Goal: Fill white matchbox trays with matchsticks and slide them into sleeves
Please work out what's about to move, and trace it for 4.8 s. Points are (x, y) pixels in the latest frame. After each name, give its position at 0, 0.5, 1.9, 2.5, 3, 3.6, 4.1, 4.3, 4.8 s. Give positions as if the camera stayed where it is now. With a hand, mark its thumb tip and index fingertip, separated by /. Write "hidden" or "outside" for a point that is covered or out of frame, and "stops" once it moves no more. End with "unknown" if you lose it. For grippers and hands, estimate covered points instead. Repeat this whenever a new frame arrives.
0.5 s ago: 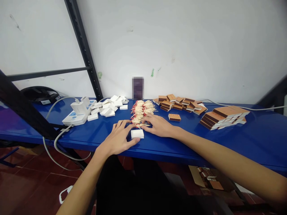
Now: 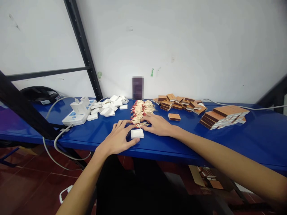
small bunch of red-tipped matchsticks: (140, 125) (140, 125) (145, 128) (148, 129) (145, 130) stops
left hand: (139, 139)/(138, 128) (139, 139)/(138, 127) (138, 144)/(139, 136) (138, 145)/(141, 131) (138, 144)/(141, 130) (138, 145)/(142, 131) (132, 133)/(131, 132) stops
right hand: (141, 126)/(141, 122) (141, 126)/(140, 122) (147, 129)/(144, 129) (150, 130)/(148, 129) (144, 122)/(140, 125) (144, 121)/(146, 123) (143, 122)/(144, 124) (143, 123)/(146, 126) (140, 122)/(145, 126)

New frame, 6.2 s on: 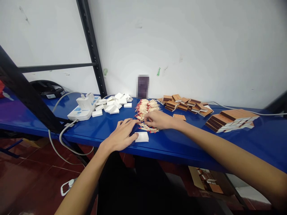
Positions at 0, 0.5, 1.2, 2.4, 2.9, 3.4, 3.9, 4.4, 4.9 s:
left hand: (137, 133)/(141, 124) (137, 133)/(142, 128) (136, 134)/(141, 128) (140, 134)/(143, 124) (138, 134)/(143, 124) (138, 128)/(142, 122) (136, 121)/(141, 122) stops
right hand: (147, 123)/(147, 125) (144, 121)/(145, 125) (143, 118)/(141, 120) (149, 121)/(148, 124) (146, 120)/(146, 123) (155, 121)/(155, 123) (166, 130)/(163, 133) (162, 130)/(158, 131) (159, 134)/(158, 135)

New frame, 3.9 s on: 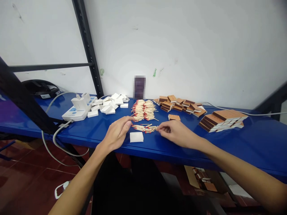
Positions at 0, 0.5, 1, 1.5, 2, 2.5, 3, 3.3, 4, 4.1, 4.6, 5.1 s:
white matchbox tray: (137, 137) (137, 137) (137, 137) (137, 137) (141, 141) (141, 141) (142, 140) stops
left hand: (131, 121)/(136, 122) (131, 121)/(131, 125) (131, 122)/(133, 128) (130, 131)/(135, 129) (143, 147)/(141, 139) (145, 148)/(141, 141) (143, 146)/(142, 138) (140, 142)/(143, 133) (142, 142)/(143, 133) (142, 143)/(142, 134) stops
right hand: (160, 130)/(158, 133) (157, 130)/(153, 131) (154, 134)/(153, 136) (156, 129)/(157, 130) (152, 133)/(152, 134) (152, 132)/(154, 135) (152, 135)/(154, 138) (153, 132)/(156, 136) (158, 133)/(159, 136) (160, 133)/(161, 136) (160, 134)/(160, 135) (148, 137)/(150, 138)

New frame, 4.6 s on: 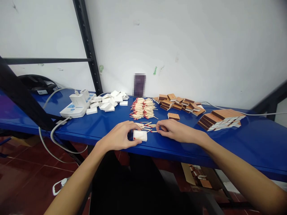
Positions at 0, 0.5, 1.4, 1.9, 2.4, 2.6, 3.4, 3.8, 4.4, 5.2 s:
white matchbox tray: (140, 136) (140, 136) (139, 139) (139, 137) (137, 137) (136, 139) (133, 139) (135, 136) stops
small bunch of red-tipped matchsticks: (146, 126) (146, 126) (146, 126) (146, 126) (146, 126) (146, 126) (136, 127) (137, 125) (143, 126) (141, 126)
left hand: (141, 141)/(141, 133) (143, 140)/(142, 134) (140, 145)/(139, 136) (140, 142)/(137, 135) (137, 140)/(136, 135) (136, 143)/(136, 138) (133, 144)/(133, 137) (137, 142)/(134, 136) (136, 141)/(136, 133) (137, 142)/(136, 134)
right hand: (159, 131)/(159, 133) (147, 134)/(149, 135) (149, 130)/(149, 131) (148, 130)/(149, 132) (144, 127)/(145, 127) (143, 128)/(143, 129) (141, 132)/(142, 133) (142, 134)/(144, 135) (149, 129)/(145, 126) (148, 128)/(149, 131)

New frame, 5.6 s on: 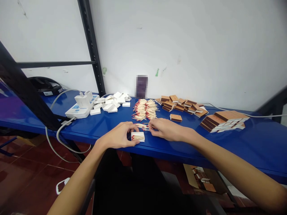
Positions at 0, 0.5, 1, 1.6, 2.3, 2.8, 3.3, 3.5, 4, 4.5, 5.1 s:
small bunch of red-tipped matchsticks: (143, 127) (143, 127) (141, 126) (145, 126) (143, 126) (142, 126) (142, 124) (141, 125) (137, 125) (137, 125) (137, 134)
left hand: (140, 142)/(139, 134) (137, 140)/(138, 133) (137, 142)/(137, 135) (137, 141)/(138, 135) (137, 141)/(138, 135) (138, 140)/(137, 134) (137, 136)/(136, 131) (135, 138)/(136, 131) (134, 140)/(134, 134) (134, 140)/(134, 134) (138, 139)/(137, 133)
right hand: (151, 132)/(152, 133) (146, 127)/(146, 129) (146, 129)/(146, 130) (154, 129)/(153, 130) (150, 127)/(150, 129) (149, 128)/(150, 129) (147, 125)/(148, 127) (148, 126)/(150, 128) (139, 125)/(140, 127) (140, 126)/(141, 129) (143, 126)/(145, 129)

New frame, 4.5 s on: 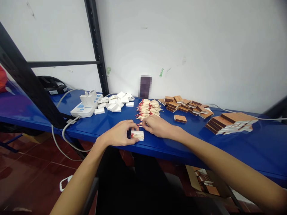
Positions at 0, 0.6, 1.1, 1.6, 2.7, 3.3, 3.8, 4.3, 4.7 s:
white matchbox tray: (137, 136) (141, 135) (142, 136) (145, 135) stops
small bunch of red-tipped matchsticks: (141, 125) (141, 133) (142, 135) (145, 134) stops
left hand: (139, 140)/(138, 134) (143, 139)/(141, 133) (143, 141)/(142, 134) (147, 140)/(145, 134) (147, 140)/(146, 133) outside unknown
right hand: (144, 126)/(145, 129) (147, 126)/(149, 129) (164, 127)/(165, 129) (158, 132)/(160, 134) (159, 127)/(161, 130) (159, 125)/(157, 122) (160, 125)/(162, 127) (157, 124)/(160, 127) (157, 126)/(161, 128)

